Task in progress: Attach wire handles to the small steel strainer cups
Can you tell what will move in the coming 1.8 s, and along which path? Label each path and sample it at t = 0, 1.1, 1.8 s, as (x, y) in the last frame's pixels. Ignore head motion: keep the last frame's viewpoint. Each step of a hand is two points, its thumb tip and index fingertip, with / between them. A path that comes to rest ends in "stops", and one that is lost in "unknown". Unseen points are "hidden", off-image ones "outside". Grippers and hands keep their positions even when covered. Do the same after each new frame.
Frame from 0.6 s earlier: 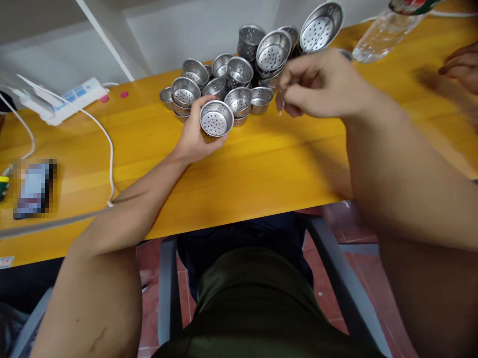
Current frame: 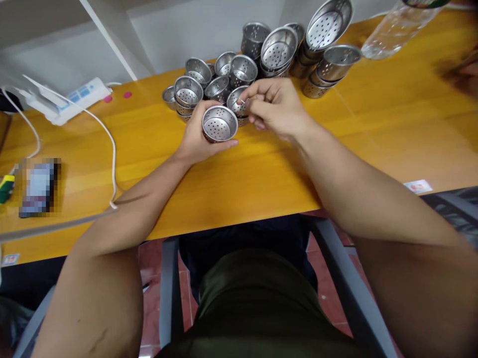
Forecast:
thin curved wire handle: (243, 103) (234, 111) (235, 110)
right hand: (229, 107)/(241, 104) (223, 113)/(234, 118) (220, 119)/(224, 114)

